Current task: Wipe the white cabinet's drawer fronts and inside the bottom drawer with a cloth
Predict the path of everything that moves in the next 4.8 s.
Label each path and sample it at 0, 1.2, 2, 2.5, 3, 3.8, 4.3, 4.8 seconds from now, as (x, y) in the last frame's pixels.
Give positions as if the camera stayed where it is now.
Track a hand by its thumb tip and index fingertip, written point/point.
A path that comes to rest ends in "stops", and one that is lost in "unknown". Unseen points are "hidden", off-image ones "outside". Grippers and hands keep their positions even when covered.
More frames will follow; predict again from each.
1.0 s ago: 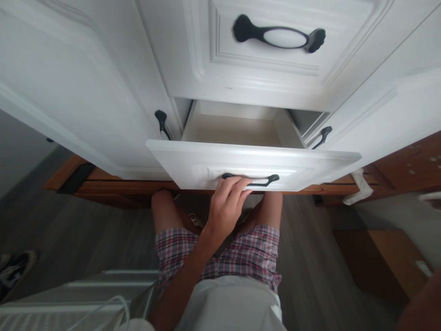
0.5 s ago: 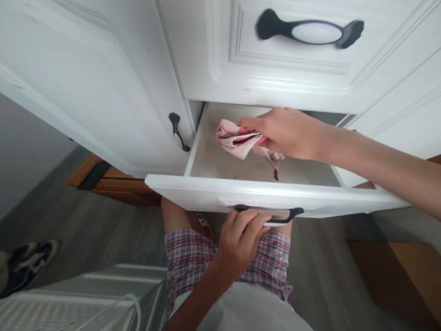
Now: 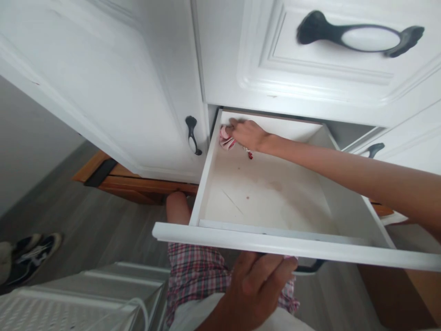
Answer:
pink and red patterned cloth: hidden (260, 136) (268, 210) (284, 144) (290, 164) (275, 151) hidden hidden
white drawer with black handle: (283, 202) (284, 196) (276, 195) (272, 198) (268, 200) (276, 199) (285, 199) (284, 204)
left hand: (288, 274)/(296, 259) (288, 275)/(295, 260) (290, 277)/(296, 263) (289, 279)/(293, 269) (282, 276)/(289, 272) (283, 274)/(295, 259) (284, 278)/(292, 265) (283, 272)/(298, 264)

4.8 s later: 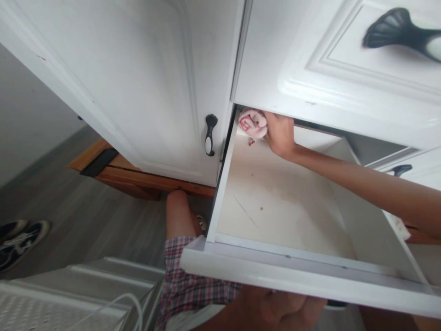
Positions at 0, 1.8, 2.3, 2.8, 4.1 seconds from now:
pink and red patterned cloth: hidden (256, 219) (368, 247) (356, 221) (294, 135)
white drawer with black handle: (303, 221) (328, 227) (311, 213) (317, 221) (330, 223)
left hand: (302, 298)/(323, 293) (300, 301)/(311, 291) (299, 299)/(309, 292) (302, 305)/(314, 289) (307, 307)/(321, 286)

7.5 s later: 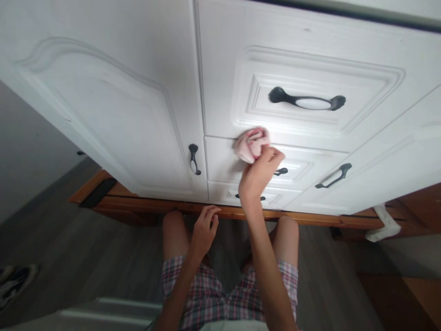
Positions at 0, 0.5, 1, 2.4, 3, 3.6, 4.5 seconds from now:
pink and red patterned cloth: (251, 145) (221, 177) hidden hidden (258, 243) (255, 238) (283, 265)
left hand: (215, 215)/(221, 211) (210, 232)/(216, 231) (222, 238)/(228, 238) (259, 232)/(262, 223) (243, 233)/(247, 237) (249, 254)/(253, 243) (248, 211)/(253, 199)
right hand: (260, 156)/(261, 145) (224, 178)/(218, 174) unknown

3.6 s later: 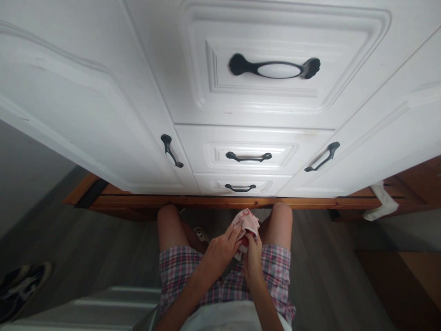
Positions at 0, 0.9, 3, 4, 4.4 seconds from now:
pink and red patterned cloth: (245, 226) (275, 249) (211, 179) (226, 205) hidden
white drawer with black handle: (240, 186) (241, 187) (237, 216) stops
left hand: (239, 241)/(243, 230) (238, 200)/(242, 188) (244, 259)/(245, 259) (243, 258)/(247, 252) (243, 258)/(246, 255)
right hand: (244, 231)/(245, 225) (284, 235)/(280, 234) (214, 178)/(211, 176) (231, 202)/(222, 202) unknown

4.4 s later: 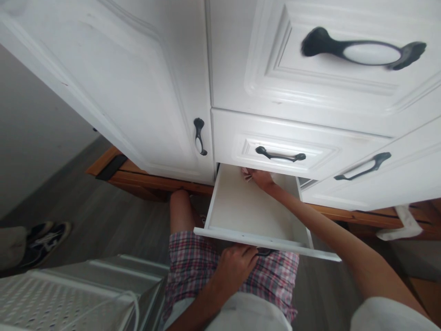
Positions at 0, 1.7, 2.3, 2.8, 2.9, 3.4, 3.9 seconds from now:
pink and red patterned cloth: hidden (268, 178) (269, 205) (276, 229) (274, 228) (248, 200) (227, 177)

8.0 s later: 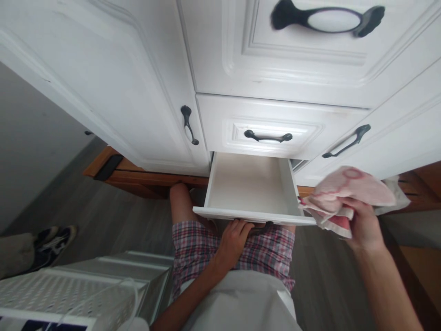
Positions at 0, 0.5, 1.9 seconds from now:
pink and red patterned cloth: (343, 197) (331, 229) (210, 165)
white drawer with black handle: (252, 195) (254, 179) (253, 168)
left hand: (245, 229)/(253, 227) (247, 198)/(253, 196) (200, 201)/(205, 199)
right hand: (332, 195)/(315, 188) (329, 226)/(326, 221) (217, 168)/(213, 164)

